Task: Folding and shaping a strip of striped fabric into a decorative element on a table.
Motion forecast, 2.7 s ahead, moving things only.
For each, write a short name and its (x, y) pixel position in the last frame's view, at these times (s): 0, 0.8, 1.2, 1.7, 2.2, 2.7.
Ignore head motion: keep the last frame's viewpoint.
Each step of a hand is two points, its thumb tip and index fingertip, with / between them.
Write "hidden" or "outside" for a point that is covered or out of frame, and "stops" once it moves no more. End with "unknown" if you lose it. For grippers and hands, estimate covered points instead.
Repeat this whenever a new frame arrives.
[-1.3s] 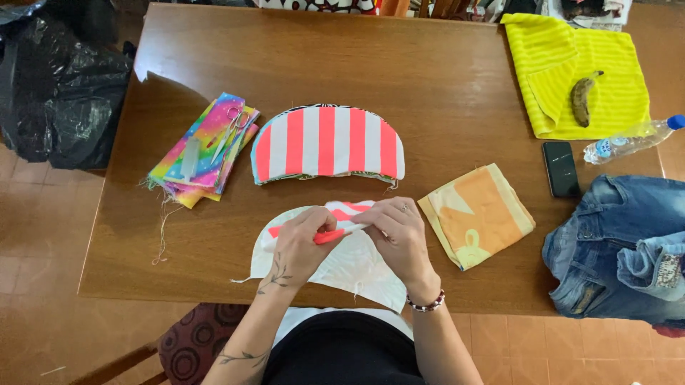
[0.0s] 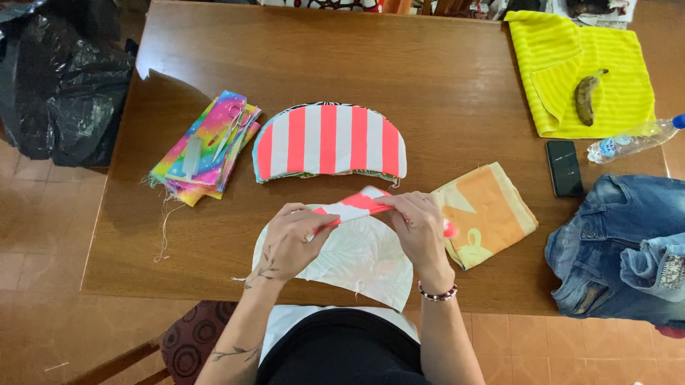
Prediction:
pink and white striped fabric piece: (359, 206) (346, 227) (347, 233) (325, 213) (338, 209) (343, 233)
left hand: (329, 223)/(337, 221) (320, 217)/(330, 210) (320, 222)/(313, 199) (280, 197)/(282, 192) (305, 219)/(310, 191) (330, 213)/(322, 185)
right hand: (386, 202)/(372, 204) (365, 215)/(352, 211) (372, 200)/(365, 198) (372, 200)/(379, 183) (363, 208)/(353, 208) (355, 217)/(355, 198)

